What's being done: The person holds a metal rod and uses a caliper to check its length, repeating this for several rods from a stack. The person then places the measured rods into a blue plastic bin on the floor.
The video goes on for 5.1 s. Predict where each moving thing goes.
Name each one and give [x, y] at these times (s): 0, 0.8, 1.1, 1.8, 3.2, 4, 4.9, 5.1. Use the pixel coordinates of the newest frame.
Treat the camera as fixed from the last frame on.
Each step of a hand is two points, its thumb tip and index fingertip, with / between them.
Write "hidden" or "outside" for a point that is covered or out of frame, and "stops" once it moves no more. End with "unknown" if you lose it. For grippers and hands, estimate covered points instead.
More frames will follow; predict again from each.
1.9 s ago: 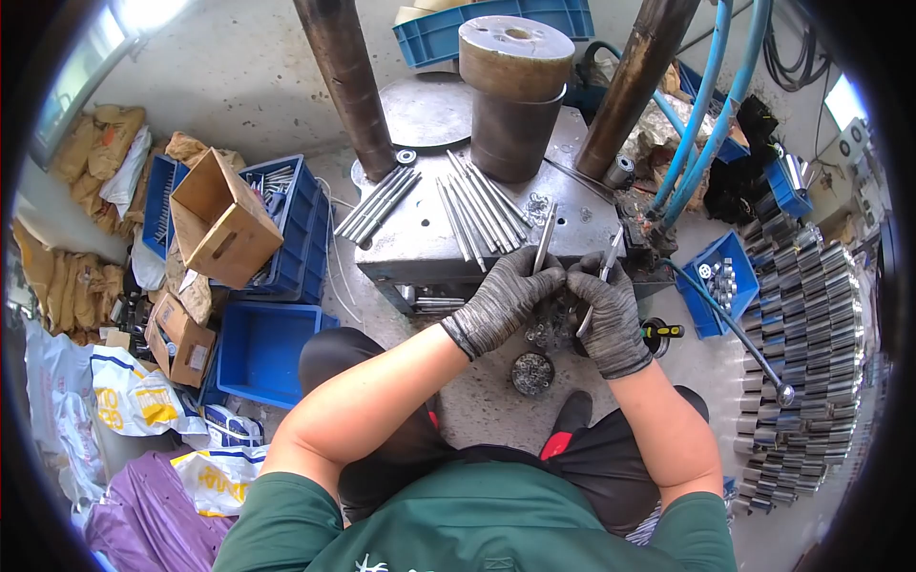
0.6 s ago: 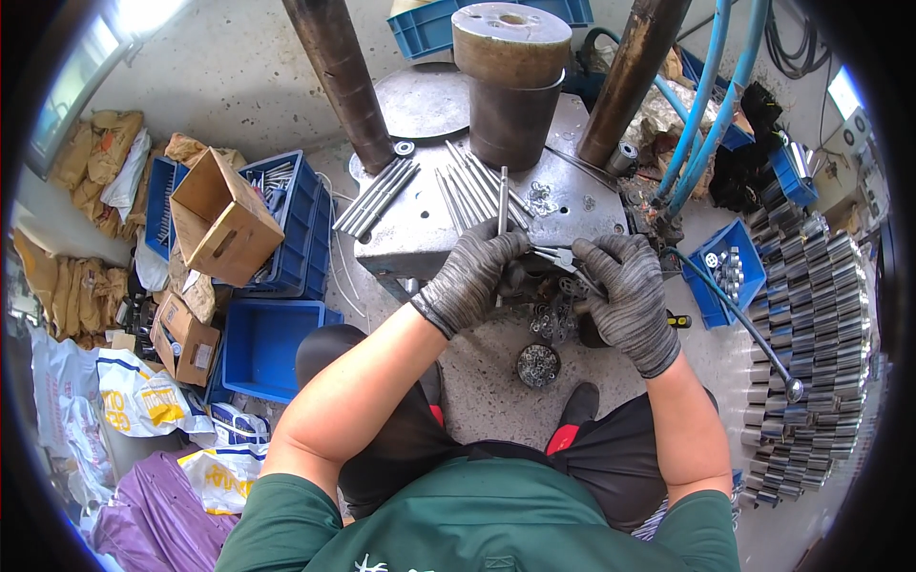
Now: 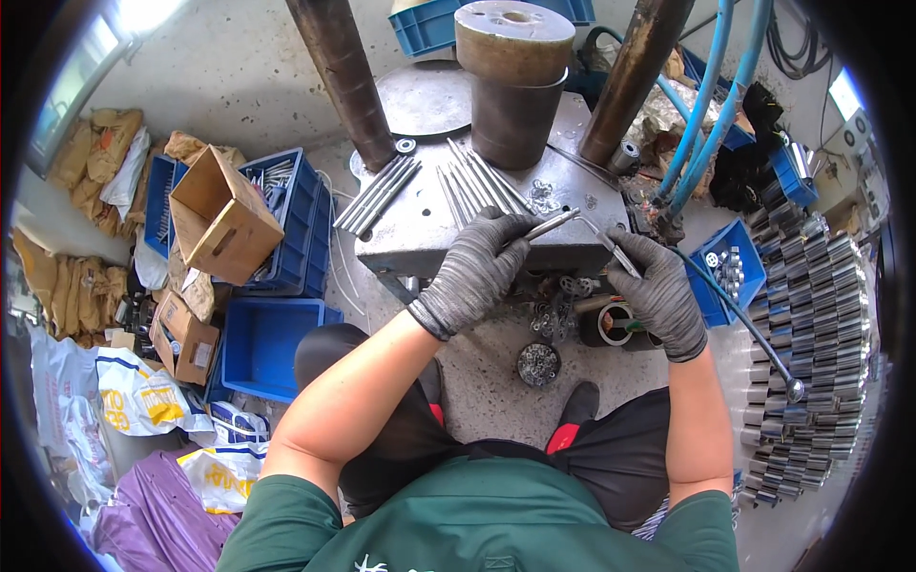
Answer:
metal plier-like caliper tool: [613, 247] [593, 277] [603, 263] [574, 287] [580, 242] [610, 245] [571, 263] [570, 264]
steel rod: [541, 229] [553, 255] [563, 232] [558, 251] [474, 193] [551, 235] [501, 206] [503, 208]
left hand: [525, 240]/[530, 220] [534, 262]/[544, 244] [539, 284]/[552, 238] [527, 259]/[548, 242] [482, 200]/[498, 183] [567, 260]/[566, 261] [527, 238]/[519, 241] [530, 240]/[521, 241]
right hand: [618, 272]/[613, 236] [602, 305]/[590, 265] [606, 301]/[593, 259] [582, 317]/[566, 274] [590, 250]/[590, 228] [575, 265]/[587, 252] [599, 285]/[579, 240] [594, 289]/[578, 242]

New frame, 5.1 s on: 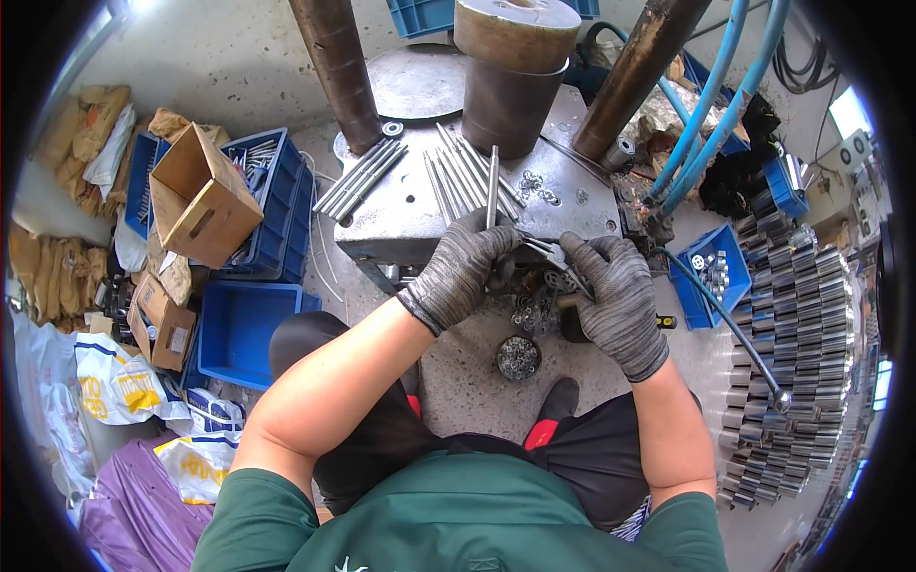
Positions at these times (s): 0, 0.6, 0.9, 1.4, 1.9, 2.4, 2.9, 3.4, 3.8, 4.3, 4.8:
metal plier-like caliper tool: [560, 260] [619, 237] [611, 255] [583, 287] [580, 287] [592, 277] [606, 281] [676, 301] [670, 302] [677, 289] [677, 284]
steel rod: [492, 197] [543, 217] [541, 234] [550, 257] [537, 260] [390, 147] hidden hidden hidden hidden hidden
bunch of steel rods: [361, 179] [361, 179] [361, 179] [361, 179] [361, 179] [361, 179] [375, 174] [296, 261] [250, 338] [275, 336] [296, 314]
left hand: [519, 232]/[509, 234] [520, 236]/[531, 213] [512, 241]/[529, 214] [537, 255]/[547, 254] [537, 243]/[555, 262] [393, 169]/[391, 151] [371, 189]/[369, 154] [338, 235]/[337, 233] [279, 318]/[276, 314] [295, 323]/[296, 326] [312, 320]/[314, 324]
right hand: [582, 287]/[569, 237] [609, 267]/[610, 219] [614, 285]/[607, 239] [588, 316]/[575, 271] [578, 320]/[563, 276] [582, 326]/[570, 271] [600, 328]/[590, 269] [664, 330]/[654, 280] [659, 324]/[653, 296] [667, 309]/[664, 286] [669, 308]/[668, 284]

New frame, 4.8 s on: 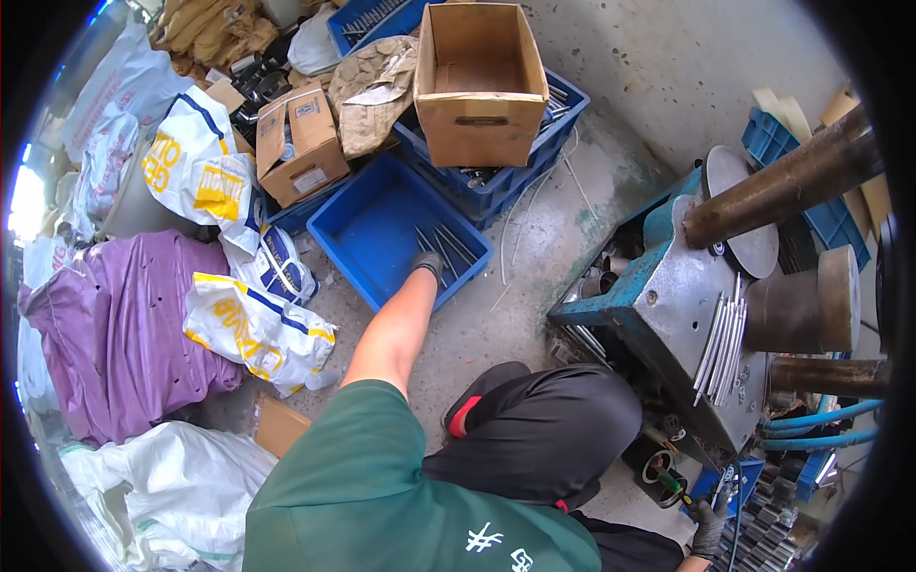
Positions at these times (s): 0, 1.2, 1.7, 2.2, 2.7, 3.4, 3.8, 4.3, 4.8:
metal plier-like caliper tool: [721, 490] [717, 495] [716, 495] [715, 494] [716, 494] [704, 501] [718, 501] [750, 461] [739, 459]
left hand: [443, 259]/[440, 262] [415, 232]/[413, 220] [416, 218]/[412, 210] [428, 232]/[425, 226] [433, 258]/[430, 254] [428, 230]/[425, 216] [455, 222]/[454, 212] [682, 303]/[698, 294] [676, 314]/[684, 299]
right hand: [704, 502]/[716, 484] [701, 506]/[710, 493] [700, 505]/[706, 497] [698, 505]/[703, 495] [697, 508]/[702, 498] [690, 514]/[702, 497] [708, 504]/[720, 494] [741, 469]/[754, 453] [730, 470]/[742, 456]

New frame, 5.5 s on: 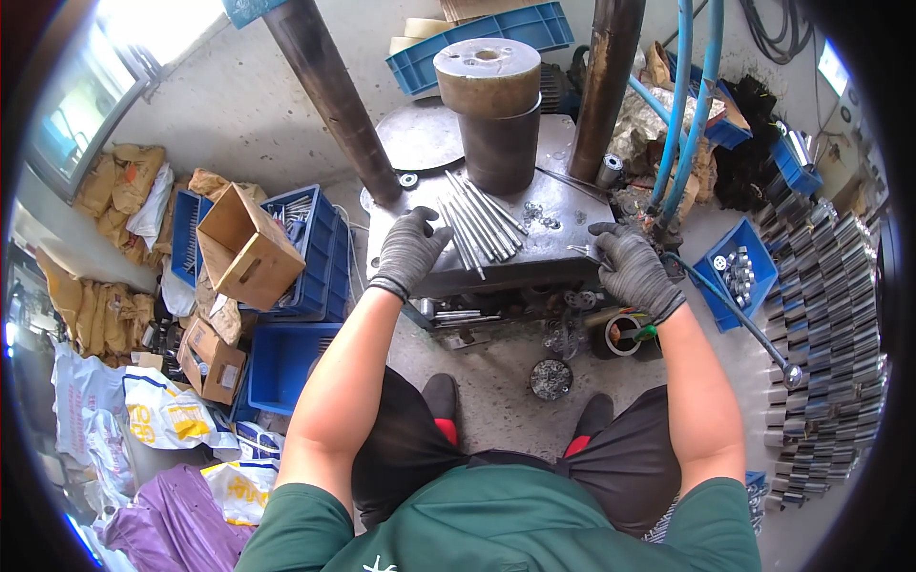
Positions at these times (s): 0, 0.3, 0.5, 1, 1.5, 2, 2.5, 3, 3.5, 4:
metal plier-like caliper tool: [591, 255] [582, 246] [585, 238] [578, 232] [587, 220] [601, 207] [612, 201] [591, 228] [588, 238] [602, 212]
steel rod: [452, 235] [444, 242] [436, 243] [407, 202] [447, 212] [477, 203] [501, 203] [545, 226] [554, 241] [522, 215]
left hand: [449, 235]/[432, 220] [442, 234]/[430, 215] [436, 238]/[420, 209] [407, 197]/[415, 190] [452, 209]/[460, 202] [487, 214]/[492, 209] [512, 223]/[513, 216] [555, 249]/[552, 243] [554, 265]/[552, 263] [544, 246]/[538, 237]
right hand: [606, 265]/[597, 240] [598, 255]/[591, 235] [593, 248]/[591, 232] [583, 240]/[586, 228] [586, 233]/[592, 225] [591, 222]/[598, 215] [592, 221]/[599, 214] [562, 251]/[569, 242] [561, 258]/[568, 250] [587, 225]/[593, 220]

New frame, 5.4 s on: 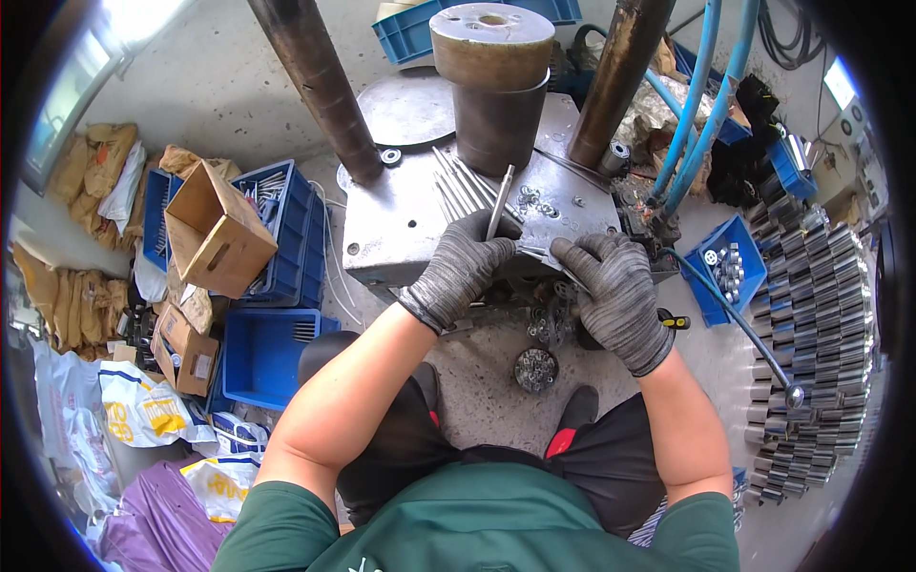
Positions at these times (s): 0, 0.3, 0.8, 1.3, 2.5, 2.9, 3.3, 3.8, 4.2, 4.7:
metal plier-like caliper tool: [557, 265] [557, 267] [609, 241] [590, 269] [564, 282] [562, 282] [560, 279] [581, 252] [594, 239] [589, 255]
steel rod: [498, 209] [501, 211] [526, 224] [545, 248] [544, 246] [541, 244] [510, 218] [478, 209] [484, 214] [536, 234]
left hand: [520, 247]/[518, 235] [521, 249]/[518, 240] [510, 241]/[514, 231] [524, 253]/[531, 237] [515, 254]/[541, 235] [511, 254]/[535, 234] [487, 227]/[513, 206] [482, 219]/[502, 201] [507, 232]/[505, 213] [544, 265]/[545, 258]
right hand: [589, 281]/[562, 246] [586, 282]/[563, 246] [606, 265]/[600, 225] [599, 299]/[584, 257] [578, 311]/[552, 271] [575, 310]/[547, 271] [562, 308]/[552, 272] [581, 251]/[580, 237] [570, 249]/[577, 242] [558, 261]/[568, 248]

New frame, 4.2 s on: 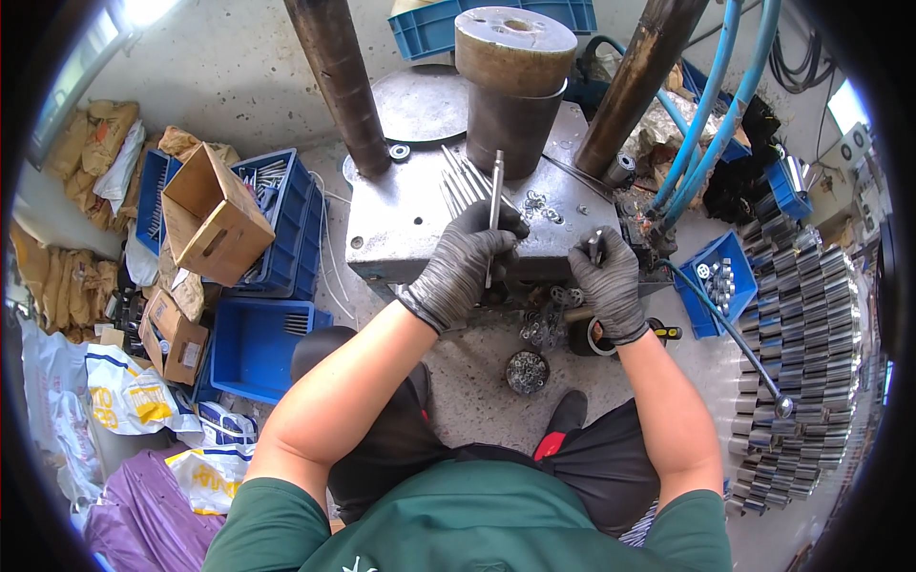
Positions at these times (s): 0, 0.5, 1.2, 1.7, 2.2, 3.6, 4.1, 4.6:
metal plier-like caliper tool: [597, 247] [594, 262] [564, 274] [562, 276] [562, 273] [578, 287] [575, 294] [585, 302]
steel rod: [494, 216] [541, 239] [484, 212] [493, 216] [493, 216] [547, 263] [535, 278] [533, 276]
left hand: [516, 235]/[513, 216] [548, 270]/[548, 263] [513, 238]/[504, 240] [517, 243]/[509, 248] [515, 244]/[507, 250] [528, 266]/[543, 249] [535, 268]/[547, 272] [534, 258]/[542, 271]
right hand: [572, 256]/[580, 249] [563, 266]/[573, 255] [578, 294]/[570, 249] [576, 293]/[570, 252] [584, 291]/[570, 252] [584, 314]/[573, 275] [582, 316]/[567, 275] [593, 346]/[565, 304]

